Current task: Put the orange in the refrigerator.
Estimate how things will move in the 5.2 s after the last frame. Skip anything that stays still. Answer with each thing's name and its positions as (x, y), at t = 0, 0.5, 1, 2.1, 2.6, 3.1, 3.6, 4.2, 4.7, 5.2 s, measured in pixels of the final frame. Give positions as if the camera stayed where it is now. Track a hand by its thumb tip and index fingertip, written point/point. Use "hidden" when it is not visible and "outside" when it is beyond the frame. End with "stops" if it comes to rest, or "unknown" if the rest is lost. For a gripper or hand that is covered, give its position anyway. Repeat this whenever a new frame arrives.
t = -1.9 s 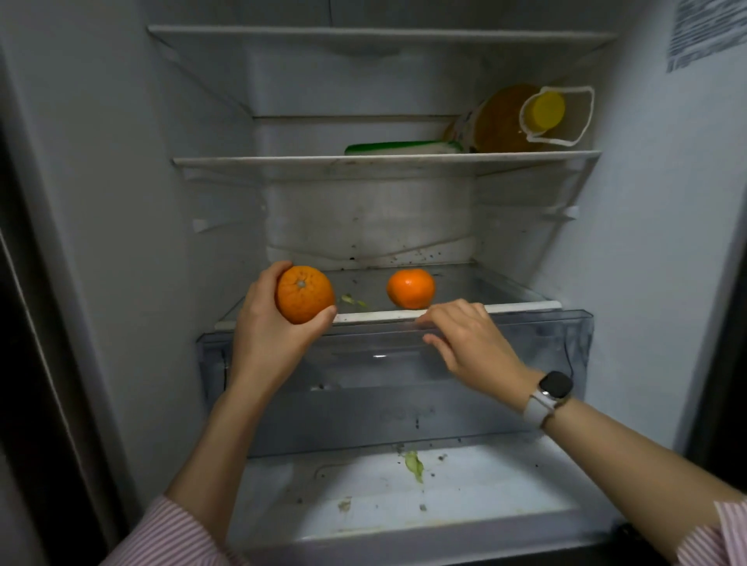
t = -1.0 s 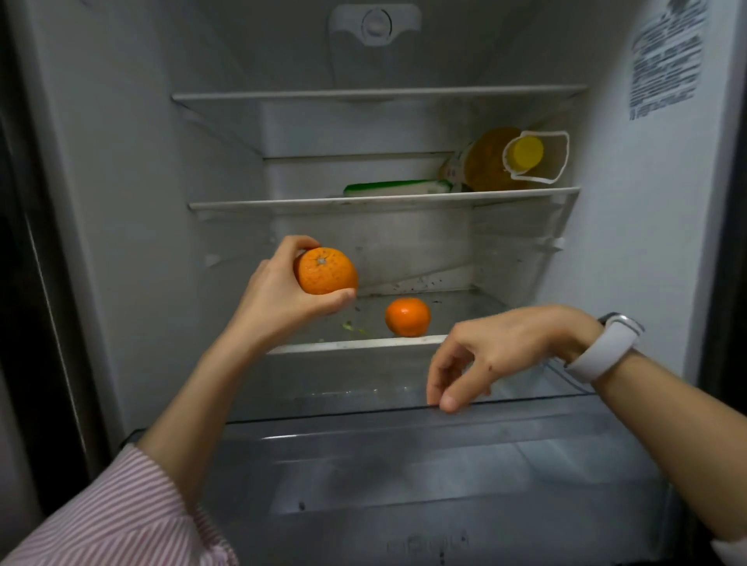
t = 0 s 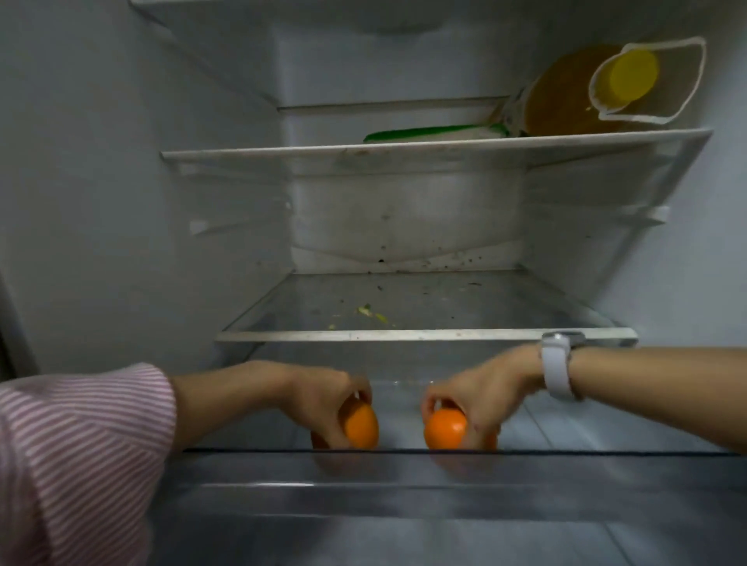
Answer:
orange with a dark stem: (355, 425) (354, 400) (346, 408) stops
glossy deep-colored orange: (446, 429) (428, 402) stops
left hand: (353, 446)/(371, 399) (370, 414)/(359, 372) (392, 424)/(404, 383) unknown
right hand: (453, 456)/(422, 419) (416, 425)/(410, 367) (445, 429)/(441, 394) unknown

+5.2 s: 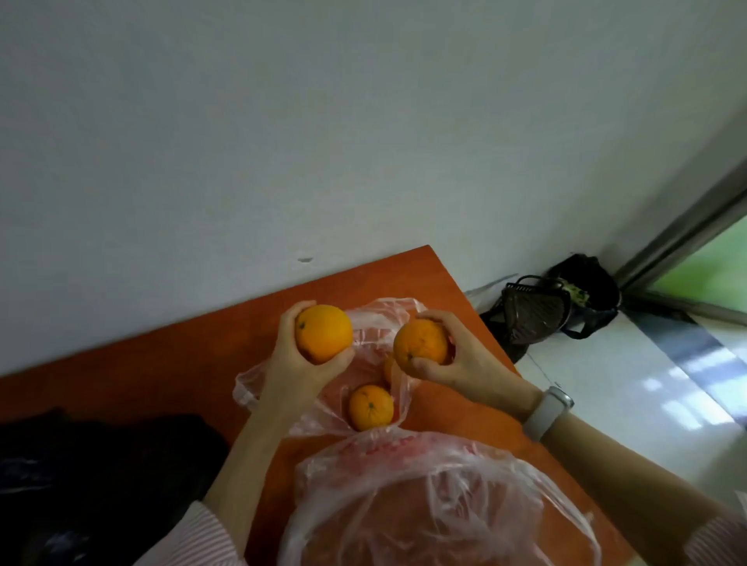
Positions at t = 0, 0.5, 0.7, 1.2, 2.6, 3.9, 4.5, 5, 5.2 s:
yellowish orange: (323, 333) outside outside hidden hidden hidden hidden hidden hidden
speckled orange: (421, 345) outside hidden hidden hidden hidden hidden hidden hidden
left hand: (357, 353)/(318, 301) outside outside unknown
right hand: (405, 360)/(413, 313) outside outside unknown

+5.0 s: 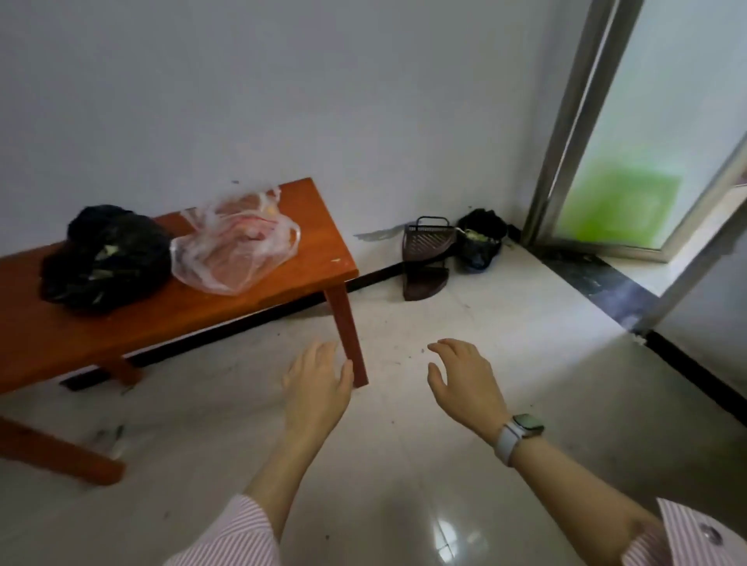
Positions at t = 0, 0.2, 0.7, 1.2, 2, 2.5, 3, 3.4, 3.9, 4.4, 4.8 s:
large yellowish orange: hidden hidden (244, 224) (244, 224) (241, 221) (209, 173) (214, 182) (224, 190) (231, 153) (362, 191) (584, 311)
smooth bright orange: hidden (266, 209) (266, 209) (268, 216) (272, 226) (254, 176) (265, 191) (266, 197) (273, 155) (409, 217) (648, 426)
small translucent plastic bag: (233, 205) (233, 205) (233, 205) (226, 198) (246, 225) (233, 189) (255, 199) (260, 212) (269, 205) (269, 205) hidden
left hand: (346, 356)/(334, 335) (266, 327)/(255, 312) (240, 230)/(237, 230) (225, 195)/(227, 205) (244, 225)/(245, 212) (219, 177)/(204, 163) (224, 186)/(209, 168) (234, 191)/(219, 177) (241, 155)/(228, 139) (367, 202)/(374, 176) (582, 344)/(623, 300)
right hand: (429, 361)/(429, 340) (346, 322)/(345, 312) (292, 210)/(289, 207) (248, 190)/(241, 188) (258, 220)/(259, 208) (234, 174)/(244, 157) (240, 182)/(261, 179) (243, 186)/(263, 187) (253, 154)/(264, 135) (388, 208)/(414, 196) (601, 395)/(675, 392)

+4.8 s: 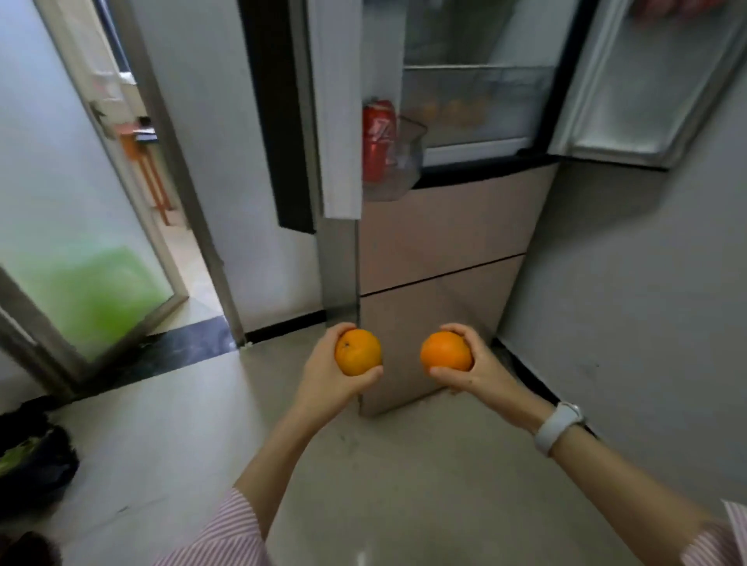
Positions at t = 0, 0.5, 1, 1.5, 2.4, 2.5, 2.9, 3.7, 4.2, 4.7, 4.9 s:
large yellowish orange: (357, 352) (519, 101) (523, 6) (467, 69) (446, 104) (448, 101) (481, 71) stops
smooth bright orange: (446, 354) (573, 121) (571, 8) (499, 53) (467, 96) (468, 94) (496, 71) stops
clear plastic fridge drawer: (473, 107) (473, 107) (473, 107) (473, 107) (473, 107) (473, 107) (473, 107) (476, 110) (454, 96) stops
left hand: (384, 367)/(357, 323) (536, 117)/(512, 87) (527, 26)/outside (460, 93)/(462, 78) (453, 118)/(446, 105) (452, 111)/(448, 99) (460, 62)/(454, 54) (435, 129)/(428, 86) (420, 108)/(413, 70) (429, 116)/(414, 91) (448, 159)/(427, 144)
right hand: (426, 371)/(436, 329) (559, 134)/(578, 112) (553, 25)/(568, 9) (482, 82)/(474, 70) (465, 114)/(453, 110) (463, 110)/(451, 108) (470, 68)/(464, 70) (458, 118)/(458, 73) (435, 98)/(434, 62) (445, 100)/(441, 76) (456, 143)/(446, 126)

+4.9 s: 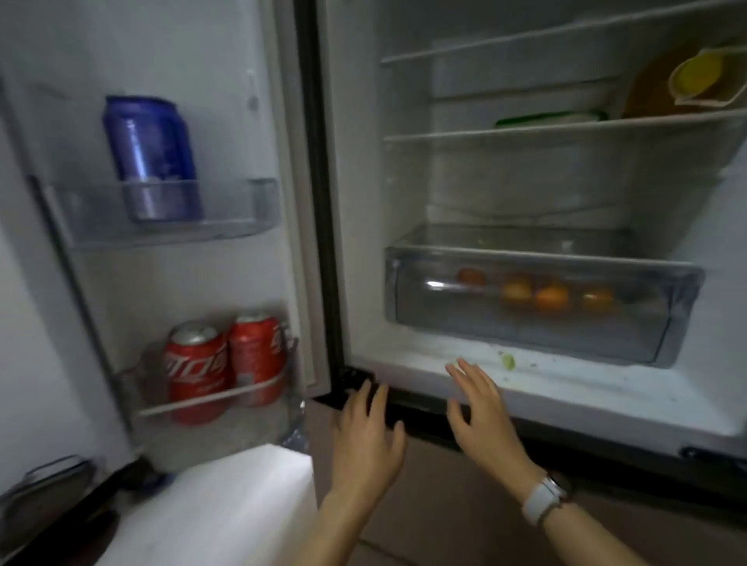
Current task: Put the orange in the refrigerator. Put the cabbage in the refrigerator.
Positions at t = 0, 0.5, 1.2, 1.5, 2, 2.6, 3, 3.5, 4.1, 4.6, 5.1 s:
left hand: (400, 420)/(383, 378) outside unknown
right hand: (446, 393)/(445, 358) outside unknown

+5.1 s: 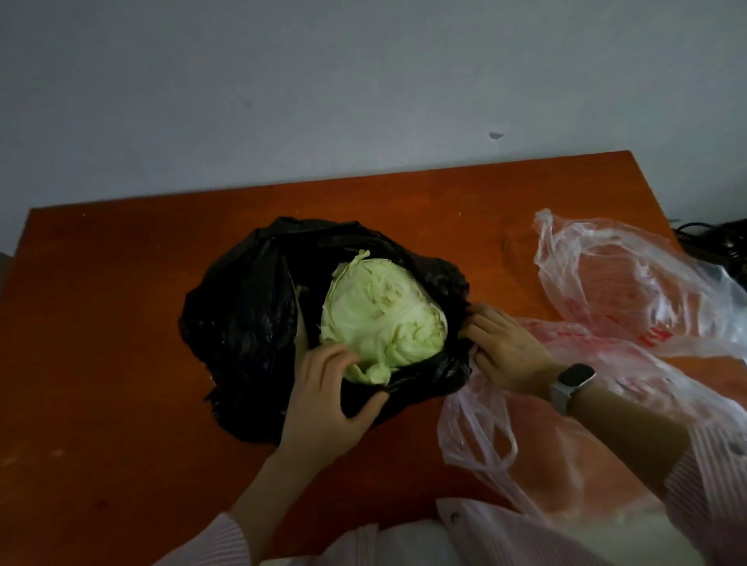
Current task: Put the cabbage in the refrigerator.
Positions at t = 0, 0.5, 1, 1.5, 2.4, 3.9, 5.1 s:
black plastic bag: (315, 327) (331, 325) (335, 327) (353, 330) (353, 330) (353, 330) hidden
pale green cabbage: (381, 317) (381, 317) (381, 317) (380, 318) (447, 280) hidden hidden
left hand: (386, 385)/(361, 351) (352, 437)/(354, 419) (352, 447)/(349, 438) (377, 365)/(329, 289) (441, 257)/(424, 227) unknown
right hand: (472, 347)/(456, 333) (461, 330)/(462, 311) (457, 356)/(445, 341) (383, 305)/(364, 275) (476, 280)/(475, 241) unknown

